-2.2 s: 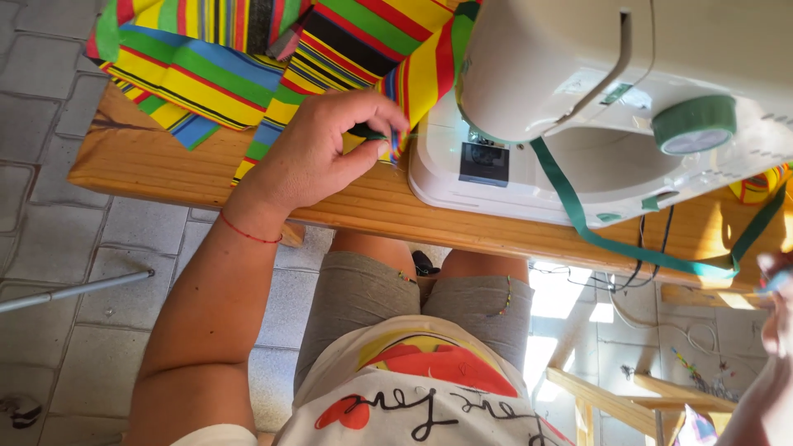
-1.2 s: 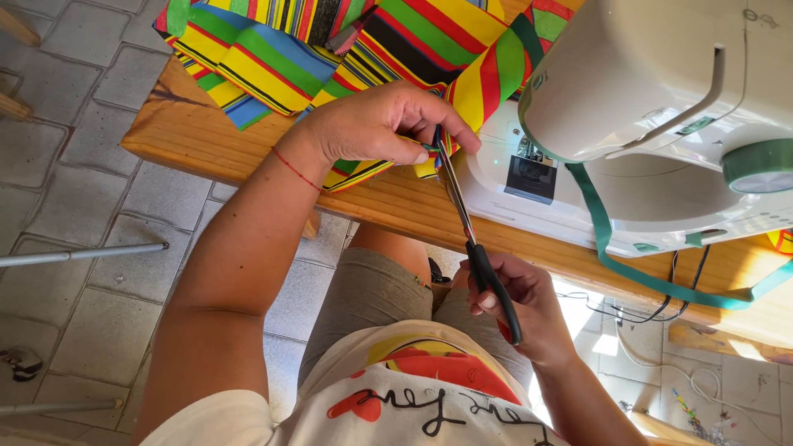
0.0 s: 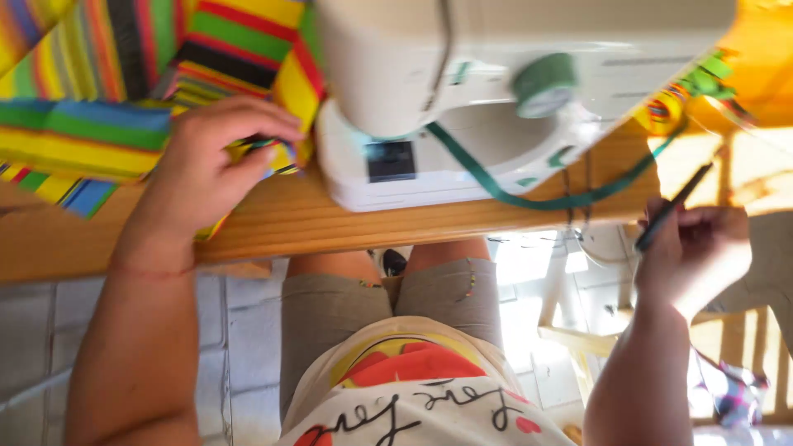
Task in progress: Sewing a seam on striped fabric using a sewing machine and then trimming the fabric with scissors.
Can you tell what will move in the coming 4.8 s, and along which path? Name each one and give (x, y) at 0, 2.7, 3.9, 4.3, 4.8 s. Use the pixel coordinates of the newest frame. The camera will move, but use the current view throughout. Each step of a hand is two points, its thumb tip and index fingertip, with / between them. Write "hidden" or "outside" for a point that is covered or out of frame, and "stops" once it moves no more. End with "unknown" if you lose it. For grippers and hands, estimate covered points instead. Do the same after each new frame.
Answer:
black-handled scissors: (675, 202) (369, 269) (366, 225) (357, 211) (371, 213)
striped fabric panel with green trim: (229, 87) (174, 207) (192, 181) (156, 168) (145, 187)
left hand: (269, 147)/(294, 131) (197, 52)/(195, 51) (239, 83)/(256, 67) (233, 75)/(195, 75) (239, 116)/(248, 114)
right hand: (654, 201)/(671, 223) (391, 306)/(385, 266) (380, 281)/(377, 240) (369, 264)/(371, 224) (381, 272)/(388, 224)

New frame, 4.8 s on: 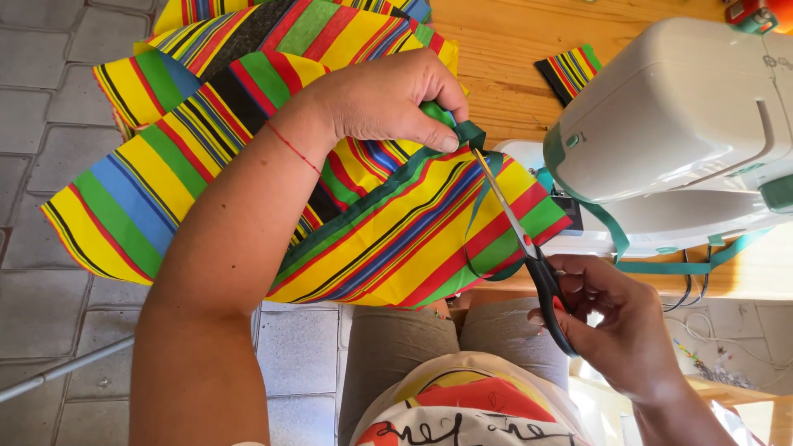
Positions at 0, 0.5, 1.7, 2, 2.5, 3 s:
black-handled scissors: (533, 253) (526, 249) (525, 241) (534, 259) outside (779, 207)
left hand: (457, 148)/(459, 147) (455, 160)/(451, 159) (449, 155)/(452, 156) (441, 131)/(442, 123) (405, 146)/(408, 133) (398, 131)/(415, 115)
right hand: (539, 312)/(549, 266) (528, 310)/(536, 262) (523, 293)/(538, 250) (557, 301)/(561, 266) outside (783, 220)/outside

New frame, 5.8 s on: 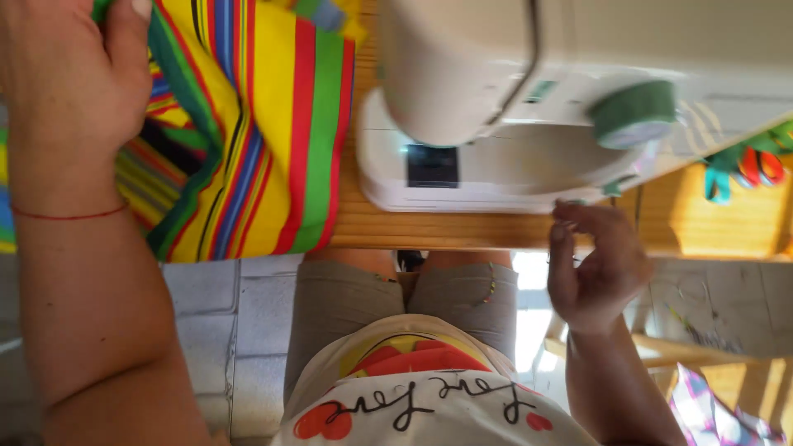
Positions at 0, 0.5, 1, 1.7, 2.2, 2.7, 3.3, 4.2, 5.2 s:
striped fabric panel with green trim: hidden (142, 164) (172, 216) (236, 238) (238, 241) (223, 254) (206, 229) (219, 225) (150, 264)
striped fabric piece: (328, 15) (328, 15) (328, 15) (328, 15) (328, 15) (328, 15) (328, 15) (53, 9) (301, 200)
plaid fabric scrap: hidden hidden hidden (160, 79) (160, 79) (160, 79) outside hidden outside
right hand: (569, 223)/(564, 215) (245, 258)/(251, 192) (330, 162)/(321, 146) (347, 233)/(318, 186) (331, 264)/(319, 233) (235, 151)/(204, 131) outside (74, 115)/outside (219, 322)/(179, 277)

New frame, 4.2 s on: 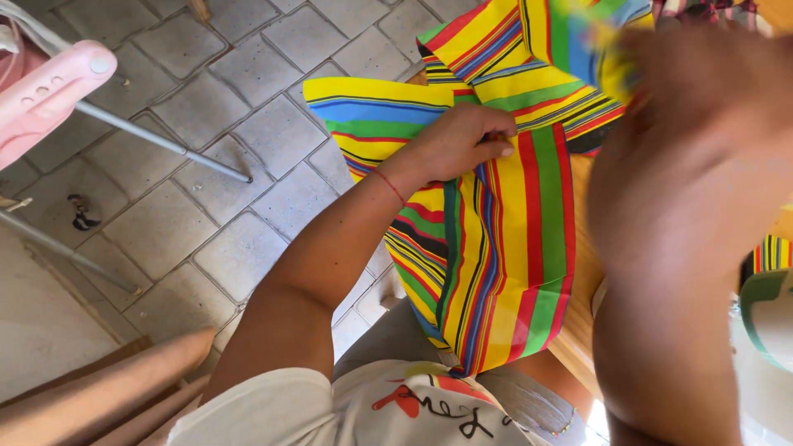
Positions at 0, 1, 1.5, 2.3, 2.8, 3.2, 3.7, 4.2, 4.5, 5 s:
striped fabric panel with green trim: (477, 223) (396, 206) (438, 283) (526, 298) (527, 293) (390, 193) (395, 202) (434, 190) (453, 179) (423, 181)
striped fabric piece: (597, 43) (530, 248) (495, 199) (447, 230) (450, 235) (485, 226) (478, 266) (539, 271) (553, 281) (536, 214)
left hand: (515, 147)/(499, 148) (508, 165)/(501, 159) (490, 92)/(488, 86) (498, 102)/(498, 91) (493, 116)/(493, 108) (490, 108)/(496, 106) (519, 107)/(483, 118) (487, 95)/(488, 96) (499, 95)/(492, 103) (526, 130)/(557, 109)
right hand: (614, 142)/(569, 87) (429, 296)/(443, 245) (524, 297)/(569, 236) (569, 214)/(571, 194) (530, 124)/(547, 109) (607, 122)/(627, 89) (453, 161)/(513, 128) (600, 153)/(606, 126) (638, 127)/(634, 114) (692, 67)/(709, 89)

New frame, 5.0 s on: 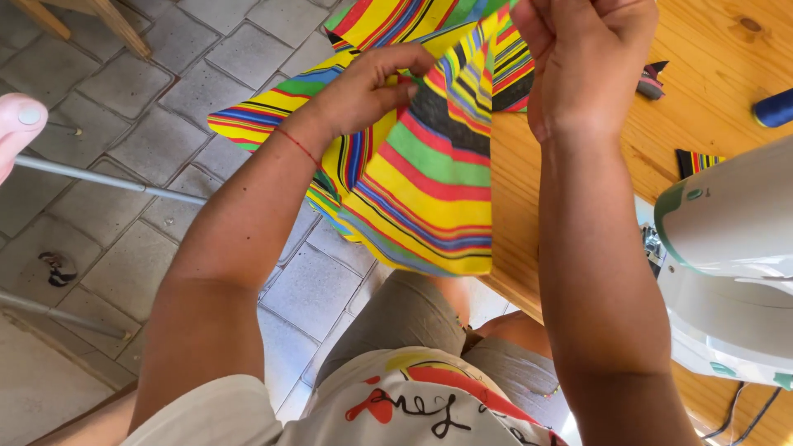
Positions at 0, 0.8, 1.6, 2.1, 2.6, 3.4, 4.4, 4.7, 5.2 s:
striped fabric panel with green trim: (341, 161) (366, 174) (370, 176) (343, 169) (302, 159) (397, 185) (375, 234) (420, 244) (429, 244)
striped fabric piece: (440, 167) (477, 188) (516, 179) (512, 147) (473, 166) (510, 138) (525, 176) (535, 210) (543, 221)
left hand: (427, 91)/(450, 65) (440, 131)/(419, 135) (405, 87)/(400, 95) unknown
right hand: outside/(556, 11) (463, 126)/(480, 87) (545, 199)/(529, 182) (545, 192)/(542, 166) (492, 171)/(502, 123) (524, 179)/(576, 125) (567, 135)/(533, 153) (523, 174)/(497, 184) (512, 188)/(492, 186)

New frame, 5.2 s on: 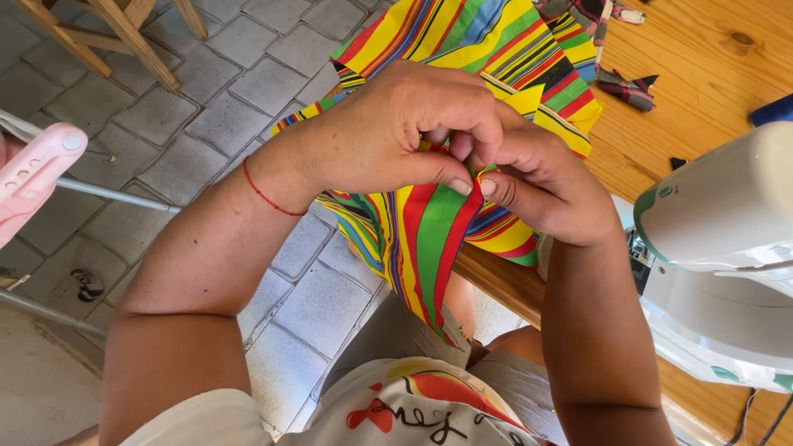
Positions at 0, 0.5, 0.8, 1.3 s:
striped fabric panel with green trim: (409, 235) (406, 201) (398, 204) (358, 221)
striped fabric piece: (508, 211) (511, 106) (497, 109) (432, 79)
left hand: (478, 182)/(482, 166) (428, 80)/(426, 80) (432, 91)/(426, 107) (327, 63)/(319, 76)
right hand: (480, 182)/(467, 184) (456, 170)/(477, 166) (423, 152)/(440, 118) (457, 177)/(434, 117)

